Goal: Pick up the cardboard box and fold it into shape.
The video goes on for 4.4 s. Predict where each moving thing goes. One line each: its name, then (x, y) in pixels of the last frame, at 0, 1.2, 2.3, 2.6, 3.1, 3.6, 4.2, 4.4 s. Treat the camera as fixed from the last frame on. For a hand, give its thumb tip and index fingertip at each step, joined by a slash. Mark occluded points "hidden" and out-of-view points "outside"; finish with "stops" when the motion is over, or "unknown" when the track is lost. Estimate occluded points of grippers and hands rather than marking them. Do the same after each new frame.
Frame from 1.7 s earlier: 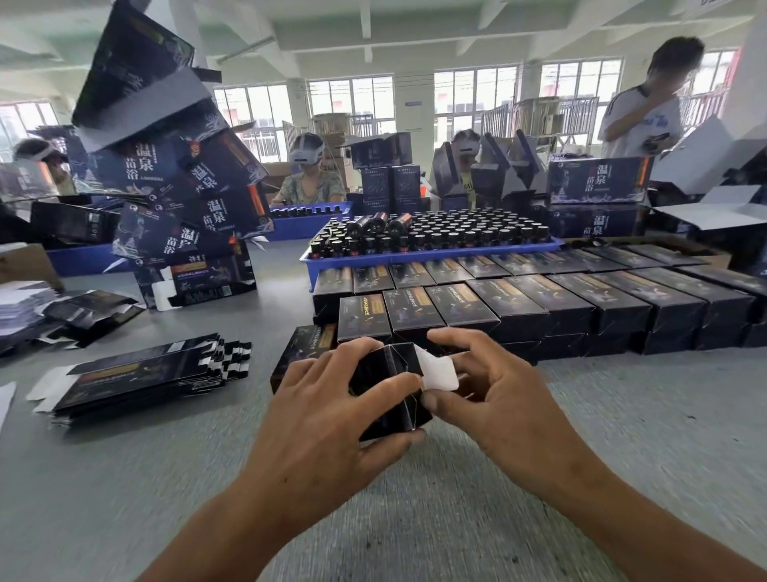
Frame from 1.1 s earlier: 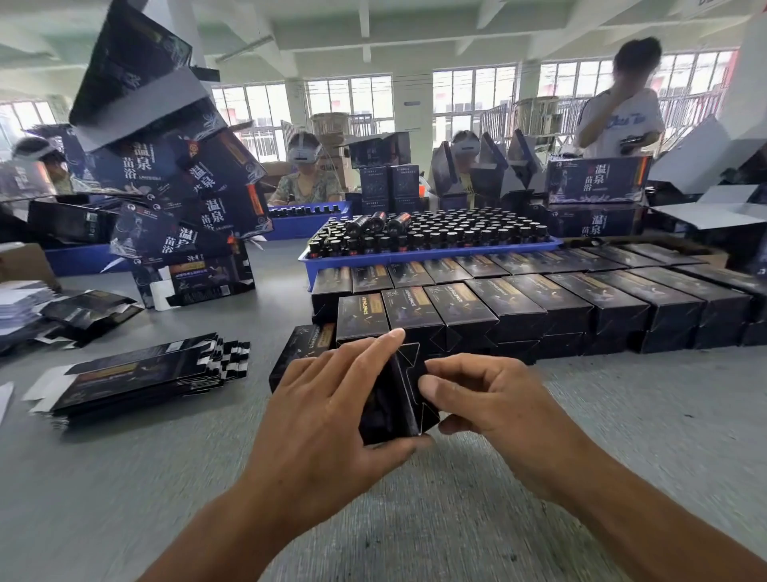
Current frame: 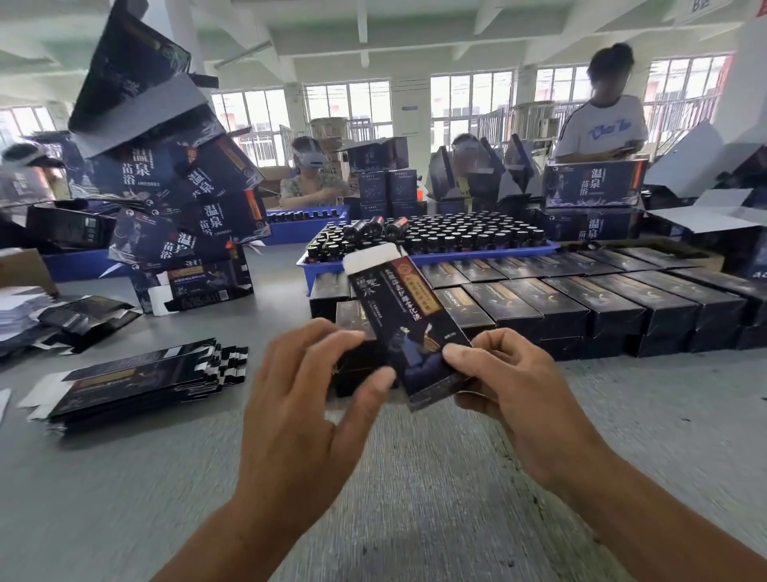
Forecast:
black printed cardboard box: (407, 330) (406, 424) (406, 428) (403, 427) (410, 419) (343, 371) (296, 366) (272, 358)
left hand: (385, 377)/(360, 334) (368, 364)/(384, 354) (364, 372)/(382, 351) (372, 373)/(382, 360) (407, 418)/(370, 332) (317, 339)/(296, 341) (274, 332)/(262, 350) (236, 327)/(248, 345)
right hand: (449, 361)/(465, 359) (440, 367)/(432, 355) (438, 361)/(423, 358) (432, 361)/(423, 366) (443, 363)/(431, 341) (345, 487)/(342, 369) (324, 440)/(295, 389) (298, 414)/(269, 366)

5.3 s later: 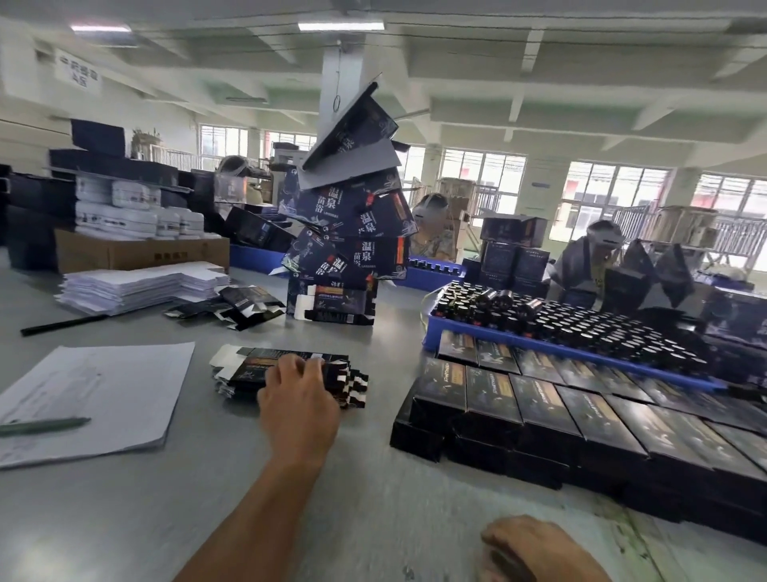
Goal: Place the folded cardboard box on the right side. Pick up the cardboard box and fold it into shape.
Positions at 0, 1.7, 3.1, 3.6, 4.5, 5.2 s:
black printed cardboard box: (278, 365) (298, 364) (546, 518) (528, 481) (536, 485) (513, 469)
left hand: (315, 390)/(314, 359) (305, 383)/(309, 363) outside/(579, 449) (588, 580)/(524, 415) (577, 553)/(560, 467) (522, 523)/(528, 449)
right hand: (483, 544)/(462, 504) (482, 562)/(469, 543) (585, 464)/(591, 462) (568, 480)/(582, 473) (580, 478)/(594, 420) (551, 508)/(545, 442)

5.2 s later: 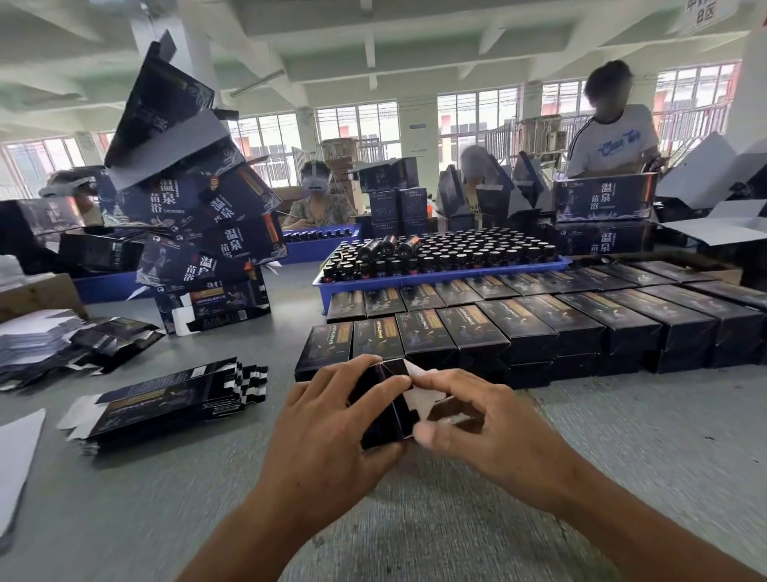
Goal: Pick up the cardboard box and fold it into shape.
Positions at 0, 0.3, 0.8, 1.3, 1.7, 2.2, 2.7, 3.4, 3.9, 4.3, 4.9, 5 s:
black printed cardboard box: (383, 404) (390, 408) (390, 413) (406, 421) (392, 413) (381, 378) (407, 428) (416, 439) stops
left hand: (403, 448)/(398, 380) (419, 455)/(411, 385) (425, 453)/(402, 354) (445, 470)/(414, 356) (442, 462)/(427, 355) (356, 354)/(341, 331) (403, 401)/(386, 350) (389, 390)/(398, 374) (388, 386)/(377, 343) (386, 391)/(396, 367) (389, 383)/(395, 366) (391, 391)/(395, 364)
right hand: (414, 427)/(405, 369) (424, 416)/(421, 382) (426, 402)/(413, 387) (425, 415)/(428, 405) (418, 406)/(413, 364) (431, 427)/(434, 379) (436, 382)/(434, 328) (451, 373)/(436, 334) (449, 377)/(435, 358) (445, 379)/(431, 374) stops

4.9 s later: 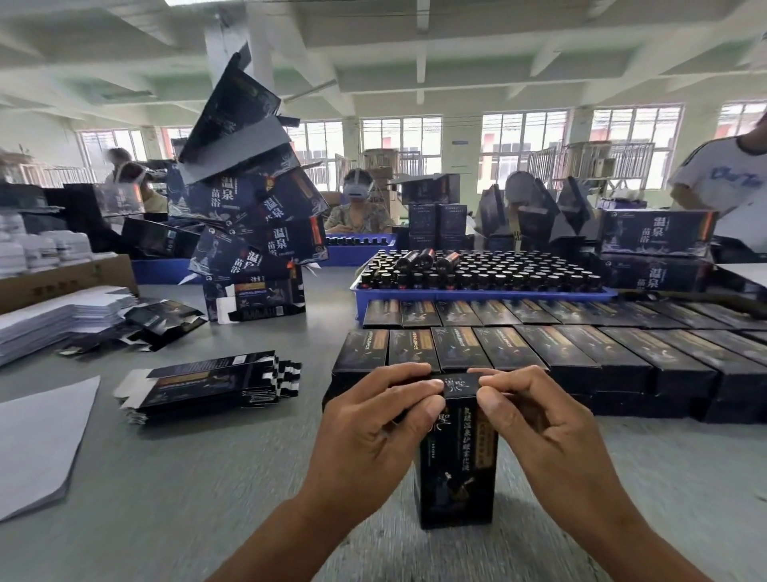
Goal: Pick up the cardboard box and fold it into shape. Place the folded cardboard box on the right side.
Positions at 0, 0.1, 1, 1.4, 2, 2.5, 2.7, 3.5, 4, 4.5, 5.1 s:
black printed cardboard box: (457, 451) (457, 450) (444, 445) (443, 441) (409, 393) (560, 320) (594, 321) (570, 336) stops
black printed cardboard box: hidden hidden hidden hidden hidden hidden hidden (178, 381) (205, 377) (250, 343) (473, 467)
left hand: (433, 395)/(438, 378) (434, 402)/(438, 377) (443, 444)/(436, 363) (447, 441)/(432, 358) (406, 383)/(385, 343) (468, 470)/(468, 416) (462, 473)/(462, 422) (329, 364)/(337, 355) (208, 401)/(216, 375) (243, 374)/(258, 346) (501, 518)/(485, 380)
right hand: (487, 400)/(478, 392) (487, 398)/(476, 389) (468, 409)/(474, 360) (451, 428)/(484, 348) (429, 477)/(444, 384) (560, 369)/(590, 327) (587, 361)/(618, 330) (459, 471)/(464, 463) (457, 494)/(465, 495) (454, 442)/(455, 461) (494, 404)/(479, 402)

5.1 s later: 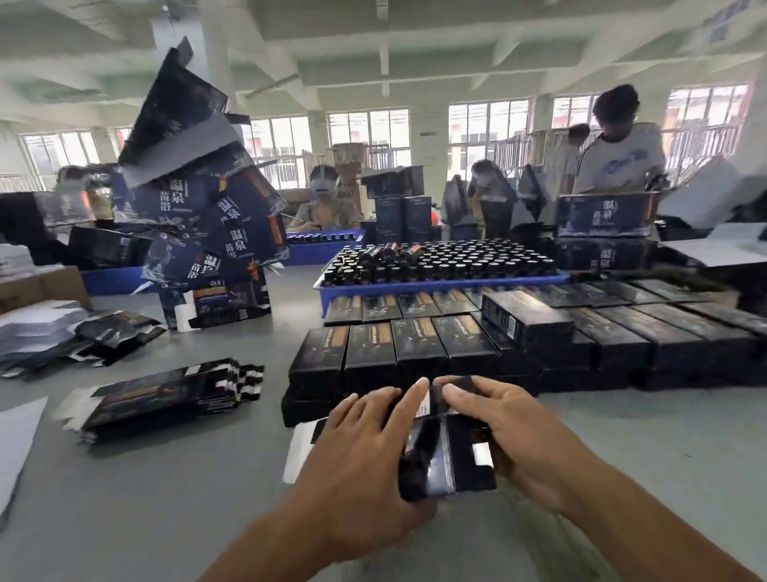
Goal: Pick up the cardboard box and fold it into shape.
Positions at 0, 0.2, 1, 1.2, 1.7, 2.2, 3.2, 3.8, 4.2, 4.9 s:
black printed cardboard box: (407, 454) (396, 430) (387, 424) (387, 423) (375, 417) (379, 422) (393, 433) (405, 387) (398, 425) (409, 448)
left hand: (447, 499)/(426, 368) (435, 497)/(388, 353) (415, 470)/(403, 391) (411, 472)/(400, 396) (388, 469)/(388, 392) (403, 470)/(393, 373) (424, 486)/(395, 364) (382, 399)/(358, 343) (373, 413)/(341, 340) (380, 409)/(389, 385)
right hand: (439, 390)/(426, 389) (433, 383)/(420, 388) (427, 410)/(421, 348) (426, 410)/(417, 356) (405, 457)/(394, 382) (412, 428)/(404, 399) (415, 418)/(412, 400) (445, 446)/(432, 398) (415, 417)/(420, 372) (440, 393)/(428, 376)

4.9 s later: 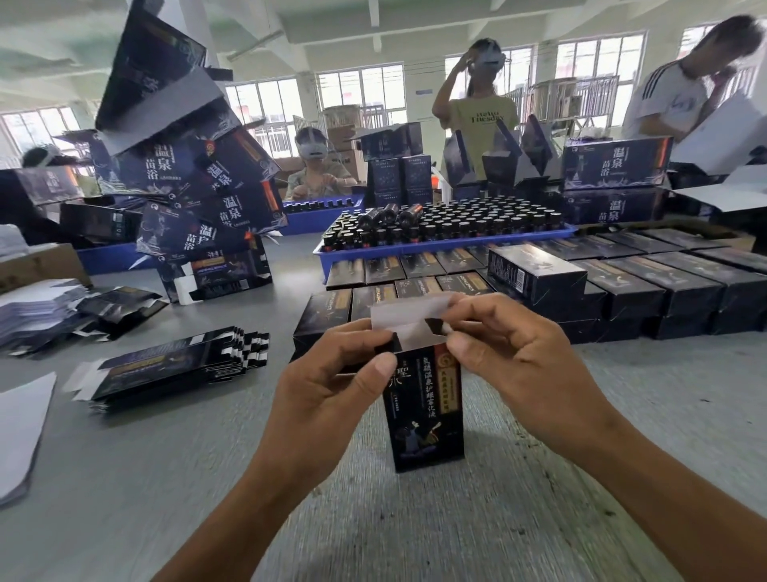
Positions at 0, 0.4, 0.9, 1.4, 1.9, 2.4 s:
black printed cardboard box: (423, 396) (425, 399) (425, 399) (402, 368) (494, 234) (523, 243)
left hand: (390, 362)/(398, 339) (395, 360)/(394, 335) (386, 357)/(400, 327) (384, 367)/(363, 322) (441, 427)/(437, 367) (450, 428)/(443, 381)
right hand: (451, 345)/(438, 328) (456, 332)/(442, 311) (455, 343)/(442, 332) (403, 404)/(419, 316) (490, 273)/(524, 240) (514, 262)/(548, 232)

